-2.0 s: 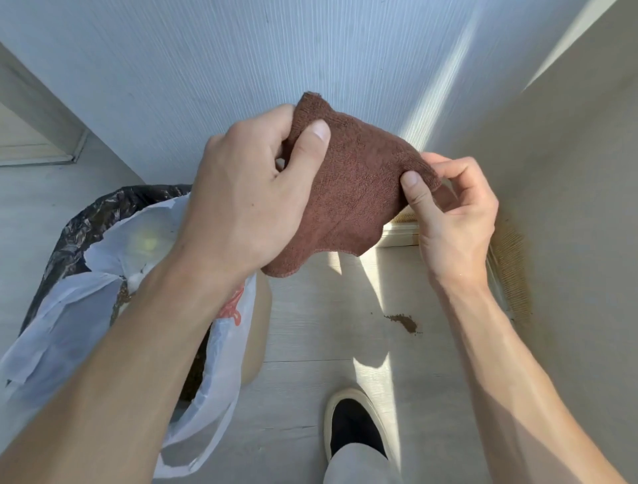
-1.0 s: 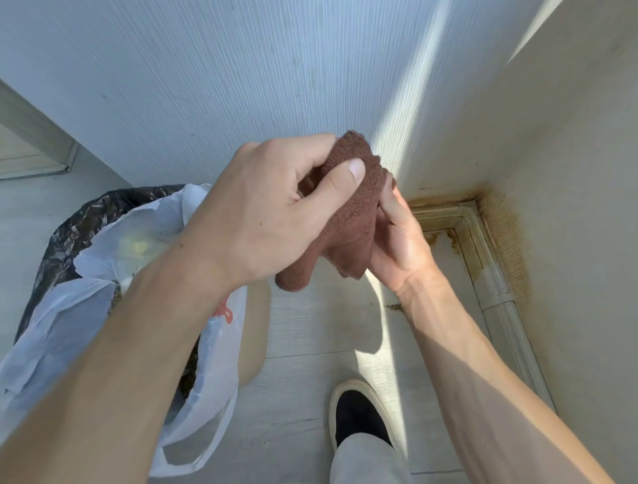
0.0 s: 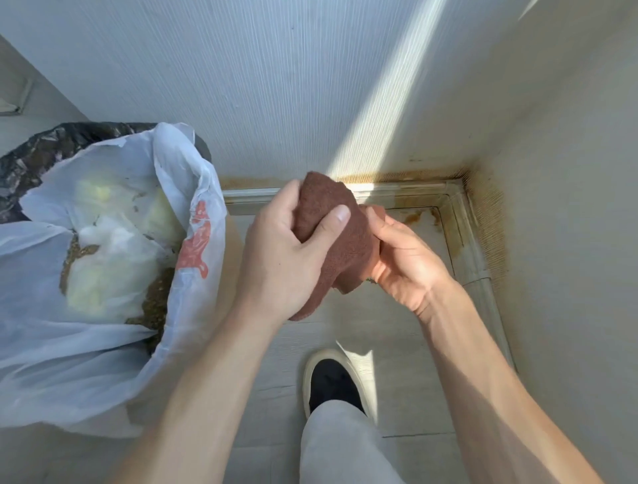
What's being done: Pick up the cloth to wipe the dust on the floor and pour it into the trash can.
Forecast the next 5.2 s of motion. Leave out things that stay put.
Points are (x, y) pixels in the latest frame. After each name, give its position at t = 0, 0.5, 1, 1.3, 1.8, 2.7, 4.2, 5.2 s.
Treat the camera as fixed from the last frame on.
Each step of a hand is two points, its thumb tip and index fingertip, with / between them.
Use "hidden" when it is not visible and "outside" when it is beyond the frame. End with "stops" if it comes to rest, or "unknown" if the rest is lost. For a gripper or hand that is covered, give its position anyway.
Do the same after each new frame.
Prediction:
brown cloth: (337, 239) (336, 241) (359, 212) (379, 217) (373, 249) (384, 318) (375, 213) (275, 234)
left hand: (343, 208)/(332, 202) (319, 202)/(302, 191) (376, 200)/(359, 198) (393, 236)/(393, 204) (365, 216)/(363, 233) (350, 285)/(343, 275) (278, 314)/(285, 306) (270, 321)/(281, 313)
right hand: (365, 213)/(343, 215) (361, 216)/(372, 222) (378, 199)/(378, 209) (395, 191)/(370, 202) (389, 218)/(371, 220) (388, 294)/(379, 297) (385, 221)/(381, 217) (292, 232)/(278, 236)

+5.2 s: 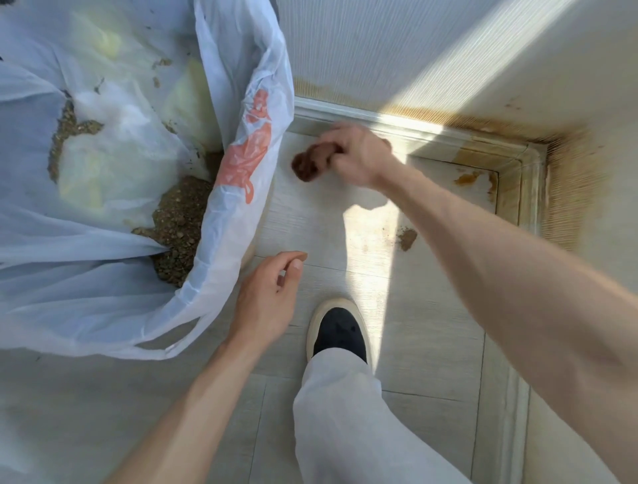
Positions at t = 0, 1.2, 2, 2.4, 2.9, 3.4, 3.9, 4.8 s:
brown cloth: (314, 162) (380, 217) (397, 196) (441, 207) (467, 273) (400, 242) (396, 242) (368, 235)
left hand: (293, 261)/(305, 254) (315, 264)/(328, 269) (319, 261)/(335, 267) (321, 267)/(336, 272) (313, 269)/(327, 272) (317, 263)/(329, 264) (321, 266)/(333, 265) (331, 257)/(342, 256)
right hand: (337, 163)/(317, 165) (378, 226)/(372, 230) (411, 202)/(400, 194) (451, 203)/(437, 187) (478, 256)/(468, 252) (388, 257)/(416, 218) (398, 269)/(394, 233) (376, 240)/(375, 231)

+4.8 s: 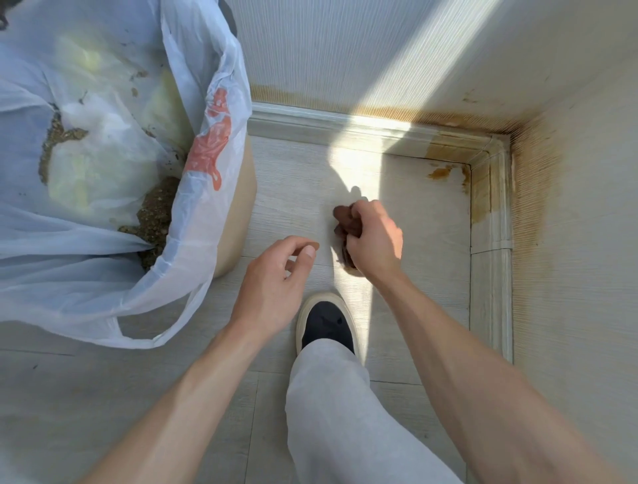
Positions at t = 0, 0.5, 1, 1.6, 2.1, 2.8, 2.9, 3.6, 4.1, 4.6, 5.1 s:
brown cloth: (348, 230) (376, 104) outside (130, 48) (119, 36) (108, 13) (118, 25) (172, 48) (368, 72) (416, 185) (353, 224)
left hand: (308, 246)/(319, 246) (79, 14)/outside (60, 125)/outside (4, 113)/outside outside (15, 152)/(70, 117) outside outside (339, 63)/(338, 42) (294, 266)/(302, 244) (283, 265)/(291, 244)
right hand: (356, 234)/(354, 224) (368, 120)/(393, 50) outside outside outside outside outside outside/(189, 10) (376, 64)/(328, 80) (418, 195)/(416, 189) (378, 217)/(349, 212)

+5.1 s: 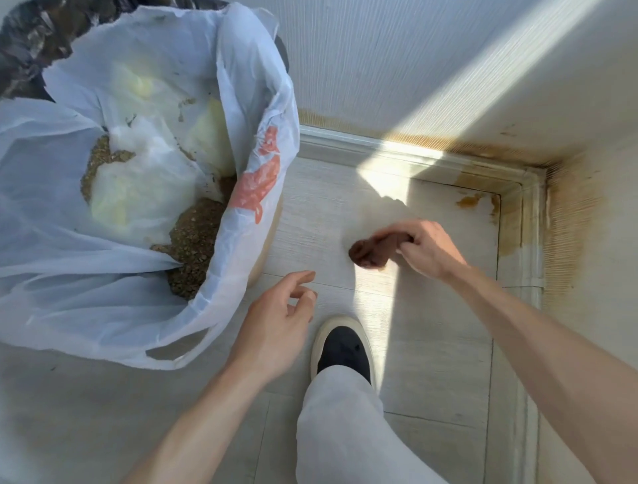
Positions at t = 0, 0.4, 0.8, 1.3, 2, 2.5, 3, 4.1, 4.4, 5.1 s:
brown cloth: (377, 250) (365, 256) (433, 249) (373, 259) (390, 265) (442, 209) (174, 154) (153, 131) (182, 114) (209, 102)
left hand: (307, 292)/(316, 270) (319, 301)/(326, 280) (318, 305)/(327, 286) (315, 305)/(322, 285) (304, 303)/(312, 283) (257, 235)/(288, 193) (167, 216)/(162, 123) (19, 181)/outside (50, 192)/(50, 33) (91, 179)/(94, 6)
right hand: (404, 244)/(374, 237) (383, 260)/(369, 252) (426, 265)/(435, 249) (376, 284)/(372, 251) (393, 267)/(387, 260) (437, 181)/(442, 160) (113, 102)/(103, 117) (157, 97)/(117, 105) (169, 90)/(151, 78) (247, 96)/(164, 74)

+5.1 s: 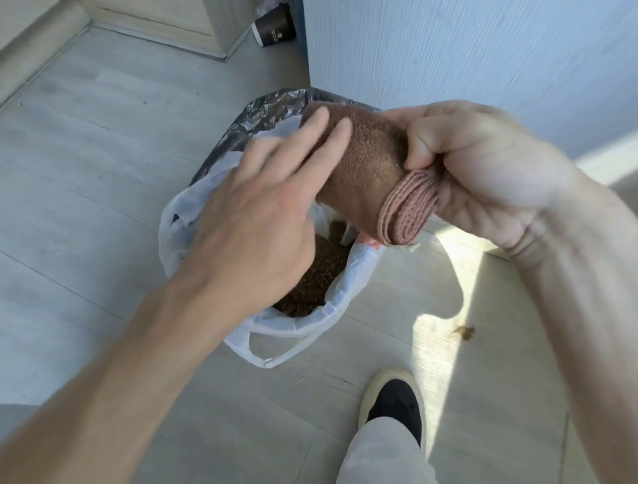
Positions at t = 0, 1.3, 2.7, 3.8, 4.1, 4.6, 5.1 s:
brown cloth: (377, 175) (470, 318) (397, 312) (341, 182) (347, 178) (383, 165) (478, 283)
left hand: (284, 209)/(329, 116) (390, 337)/(399, 313) (377, 340)/(391, 308) (262, 206)/(301, 149) (253, 198)/(292, 132) (307, 153)/(327, 101) (425, 311)/(420, 266)
right hand: (408, 176)/(349, 154) (455, 322)/(482, 301) (405, 315)/(407, 293) (344, 157)/(317, 151) (352, 157)/(329, 159) (395, 142)/(377, 142) (490, 270)/(481, 262)

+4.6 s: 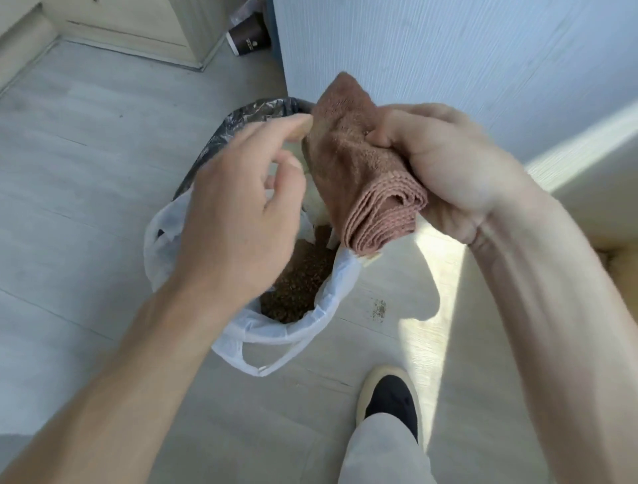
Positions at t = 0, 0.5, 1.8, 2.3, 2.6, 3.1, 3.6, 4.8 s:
brown cloth: (361, 170) (460, 276) (365, 294) (503, 312) (419, 284) (250, 334) (467, 317) (276, 358)
left hand: (286, 162)/(302, 110) (411, 307)/(404, 264) (295, 330)/(284, 301) (300, 322)/(293, 293) (286, 296)/(274, 264) (193, 305)/(181, 274) (182, 320)/(173, 287) (141, 363)/(141, 336)
right hand: (370, 147)/(353, 148) (470, 262)/(461, 255) (349, 321)/(349, 283) (487, 317)/(504, 295) (403, 291)/(422, 261) (258, 349)/(237, 334) (469, 321)/(467, 288) (298, 371)/(260, 358)

